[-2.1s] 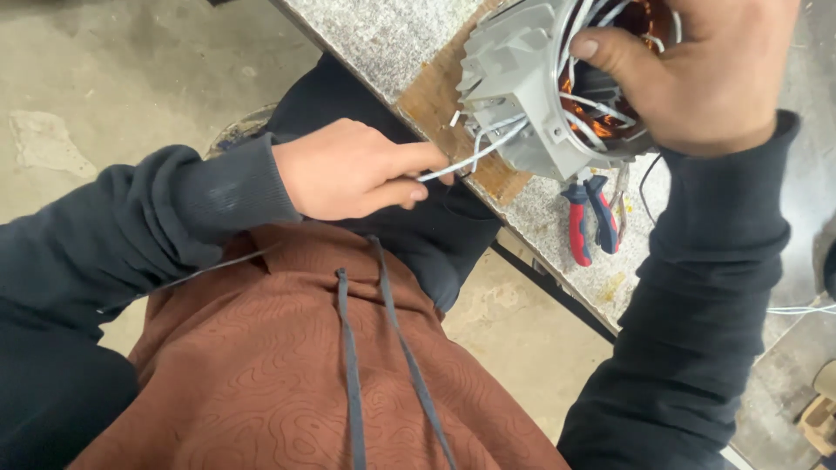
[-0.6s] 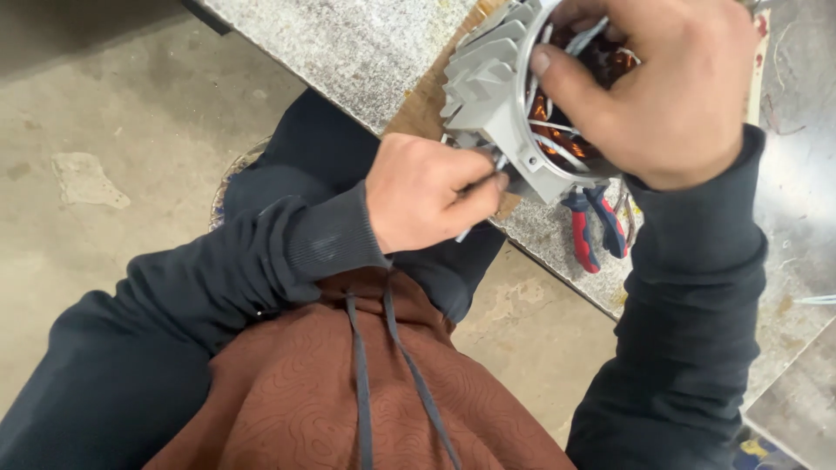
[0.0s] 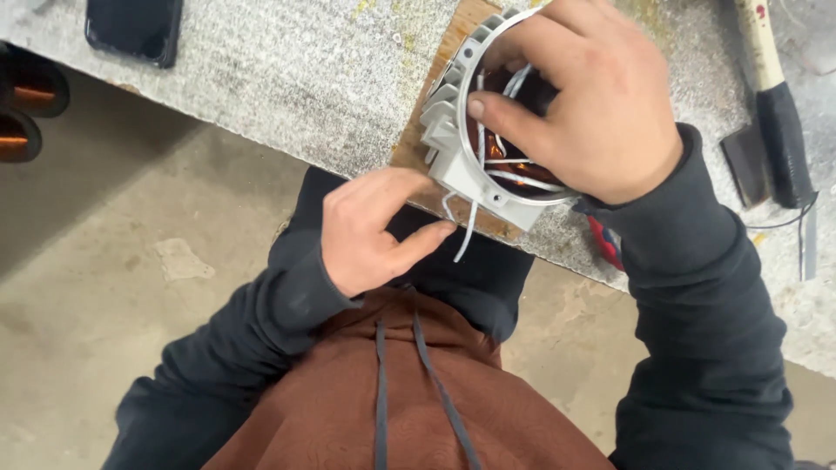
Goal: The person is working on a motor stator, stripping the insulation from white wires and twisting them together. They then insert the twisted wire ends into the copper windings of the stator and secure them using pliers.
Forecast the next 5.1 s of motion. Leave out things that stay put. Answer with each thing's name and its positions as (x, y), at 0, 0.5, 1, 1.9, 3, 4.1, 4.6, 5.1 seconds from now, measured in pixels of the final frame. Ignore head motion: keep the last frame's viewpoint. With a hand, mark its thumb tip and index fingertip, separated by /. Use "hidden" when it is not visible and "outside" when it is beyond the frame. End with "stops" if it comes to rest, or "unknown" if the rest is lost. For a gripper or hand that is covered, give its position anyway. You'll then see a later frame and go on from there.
motor stator with copper windings and white leads: (516, 120) (512, 120) (513, 122) (505, 125) (515, 136) (494, 136) (467, 131) (461, 145)
left hand: (449, 224)/(431, 186) (460, 228)/(472, 225) (472, 229)/(477, 221) (450, 195)/(455, 199) (450, 194)/(454, 198) (440, 171)/(452, 192) (419, 152)/(425, 179) (416, 195)/(424, 188)
right hand: (490, 104)/(506, 73) (496, 96)/(515, 75) (501, 89)/(520, 64) unknown

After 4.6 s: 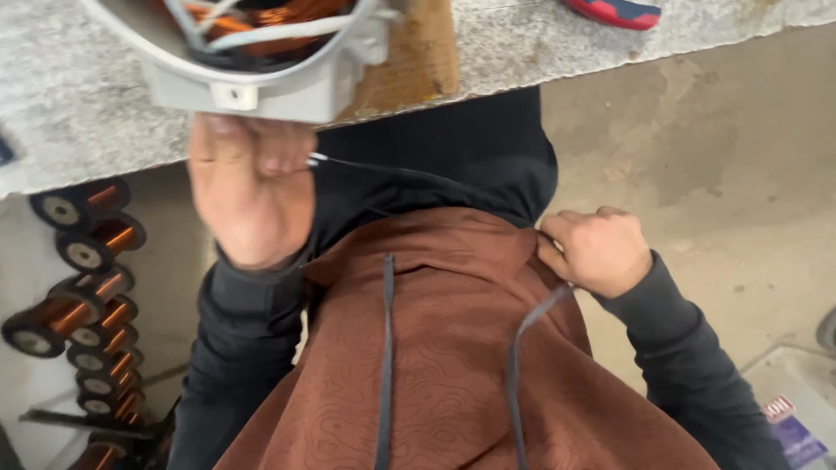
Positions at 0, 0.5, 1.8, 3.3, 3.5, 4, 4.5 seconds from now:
motor stator with copper windings and white leads: (255, 37) (296, 48) outside outside (170, 6) (171, 20) (145, 28)
left hand: (215, 115)/(263, 134) (289, 151)/(304, 130) (283, 135)/(88, 41) (255, 120)/(158, 64) (260, 126)/(175, 74) (258, 122)/(153, 97) (220, 149)/(116, 89)
right hand: (546, 238)/(560, 236) (443, 210)/(440, 185) (382, 91)/(386, 68) outside outside (41, 14)/outside outside

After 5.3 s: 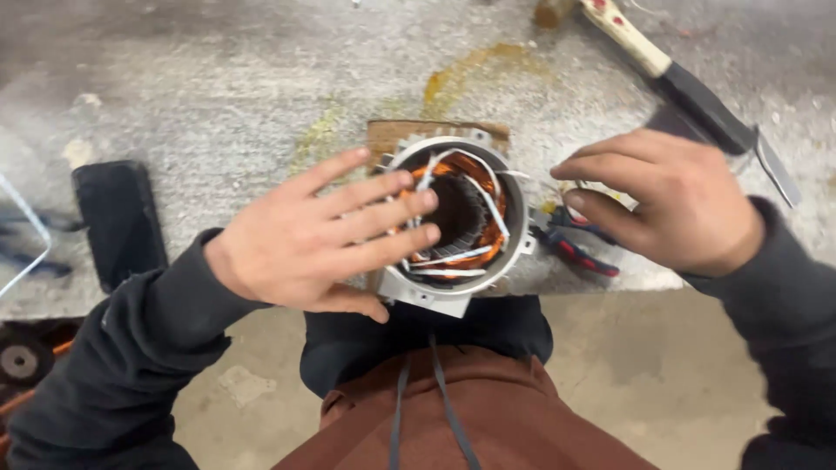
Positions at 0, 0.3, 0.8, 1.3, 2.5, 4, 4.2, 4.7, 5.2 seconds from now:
motor stator with copper windings and white leads: (451, 218) (458, 266) (432, 236) stops
thin black wire: (745, 163) (745, 163) (737, 254) (703, 285) hidden (509, 346) (529, 298) stops
long white insulation sleeve: (39, 232) hidden hidden hidden hidden hidden (64, 312) (643, 427) (704, 468)
left hand: (385, 316)/(433, 225) (529, 232)/(556, 190) (563, 199)/(536, 197) (562, 208)/(540, 198) (559, 201)/(545, 187) unknown
right hand: (574, 211)/(561, 178) (567, 233)/(577, 187) (582, 218)/(591, 216) (678, 284)/(692, 279) (603, 421)/(587, 421) (545, 330)/(540, 325) (505, 398)/(504, 382) (648, 461)/(591, 442) (779, 434)/(721, 379)

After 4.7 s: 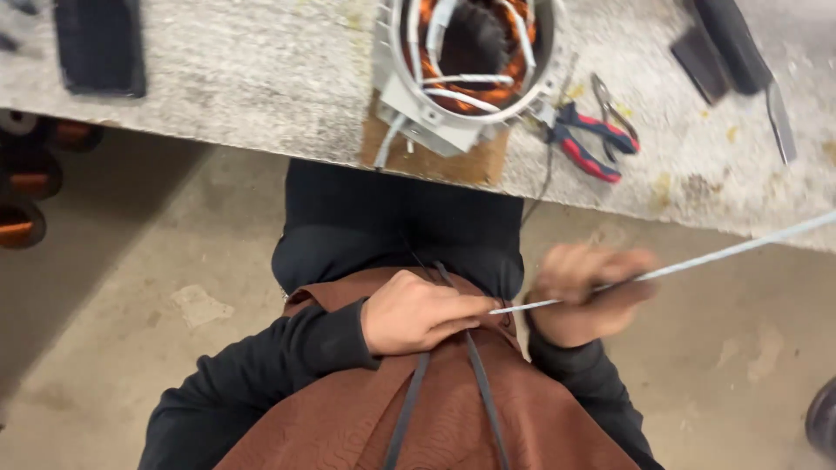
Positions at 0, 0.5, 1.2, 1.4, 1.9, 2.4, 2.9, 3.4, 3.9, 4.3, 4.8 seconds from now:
thin black wire: (547, 170) (547, 170) (573, 140) (569, 149) (520, 198) (458, 189) (451, 167) (439, 188) (487, 200) (452, 185) (451, 170)
long white insulation sleeve: (653, 274) (694, 330) (587, 149) (585, 152) (572, 146) (494, 160) (487, 166) (474, 203) (494, 218) (473, 170) (454, 168)
left hand: (472, 328)/(491, 312) (489, 237)/(499, 204) (563, 156)/(582, 130) (569, 153)/(593, 133) (500, 237)/(515, 207) (432, 224)/(441, 214) (399, 212)/(413, 204) (375, 236)/(389, 229) (437, 256)/(451, 233) (421, 231)/(435, 210) (397, 217)/(415, 169)
right hand: (656, 298)/(603, 282) (776, 286)/(726, 248) (583, 172)/(596, 156) (572, 172)/(584, 165) (561, 152)/(556, 151) (557, 129)/(543, 121) (592, 76)/(598, 27) (591, 55)/(581, 5) (572, 77)/(563, 19) (564, 95)/(560, 30) (567, 98)/(564, 61)

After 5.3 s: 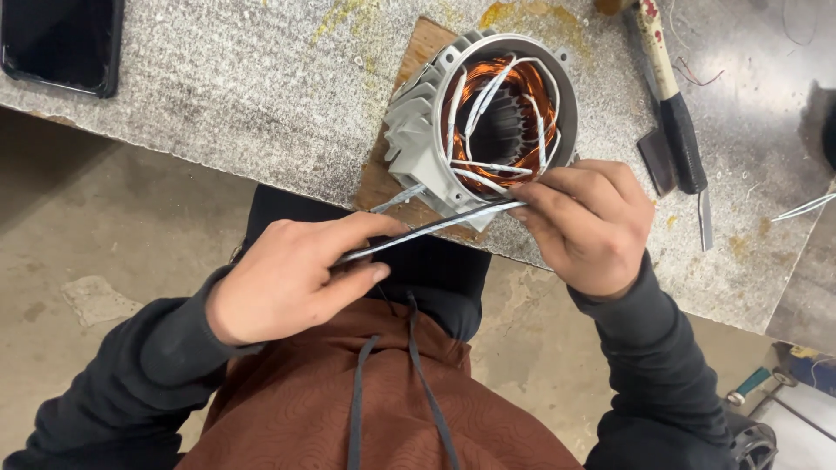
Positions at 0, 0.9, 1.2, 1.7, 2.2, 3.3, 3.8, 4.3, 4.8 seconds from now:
thin black wire: (421, 231) (441, 206) (444, 206) (462, 204) (452, 198) (440, 207) (435, 204) (449, 195) (437, 204)
long white insulation sleeve: (431, 230) (448, 214) (452, 213) (470, 211) (451, 206) (420, 225) (411, 229) (433, 214) (409, 229)
left hand: (379, 270)/(399, 231) (381, 248)/(405, 205) (387, 252)/(424, 200) (399, 254)/(448, 191) (412, 235)/(437, 189) (365, 253)/(382, 246) (359, 257)/(384, 228) stops
right hand: (519, 206)/(523, 186) (541, 198)/(563, 183) (548, 196)/(564, 174) (553, 205)/(562, 186) (518, 206)/(512, 174) (529, 175)/(524, 156) (534, 167)/(521, 154) (562, 169)/(576, 139) (423, 274)/(418, 266)

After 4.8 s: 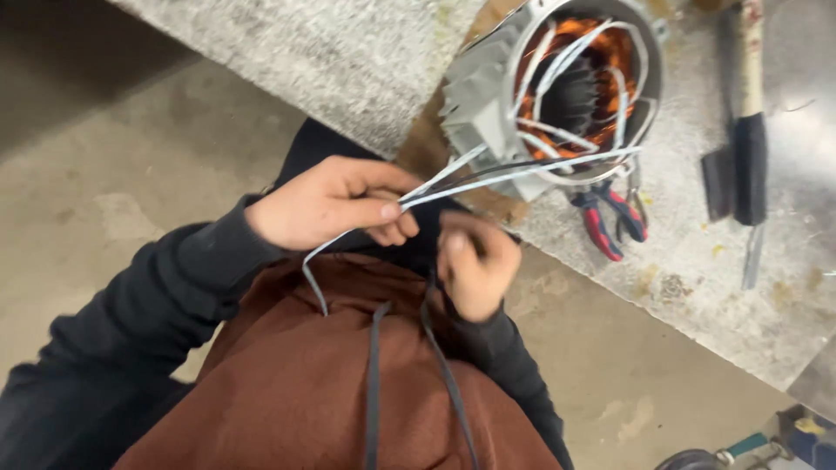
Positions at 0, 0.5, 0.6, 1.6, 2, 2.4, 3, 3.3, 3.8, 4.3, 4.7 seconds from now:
red and blue cutting pliers: (606, 215) (606, 215) (606, 215) (606, 215) (602, 212) (590, 328) (461, 303) (455, 306) (449, 314) (445, 315) (581, 264)
thin black wire: (483, 174) (478, 177) (481, 177) (483, 204) stops
long white insulation sleeve: (451, 191) (450, 189) (452, 188) (509, 303) (531, 307) (538, 298) (521, 290) (516, 293) (499, 320) (496, 307) (417, 172)
left hand: (393, 207)/(422, 191) (398, 201)/(421, 171) (398, 199)/(419, 167) (432, 299)/(435, 304) (459, 310)/(458, 317) (467, 304)/(464, 310) (453, 294)/(445, 300) (449, 298)/(441, 300) (455, 319)/(452, 309) (452, 315)/(452, 311) (348, 175)/(355, 143)
right hand: (454, 241)/(450, 233) (417, 195)/(420, 196) (419, 195)/(418, 197) (486, 297)/(498, 270) (592, 241)/(638, 220) (554, 340)/(575, 312) (455, 323)/(463, 270) (453, 320)/(453, 280) (441, 322)/(448, 287) (438, 320)/(446, 292) (561, 270)/(598, 247)

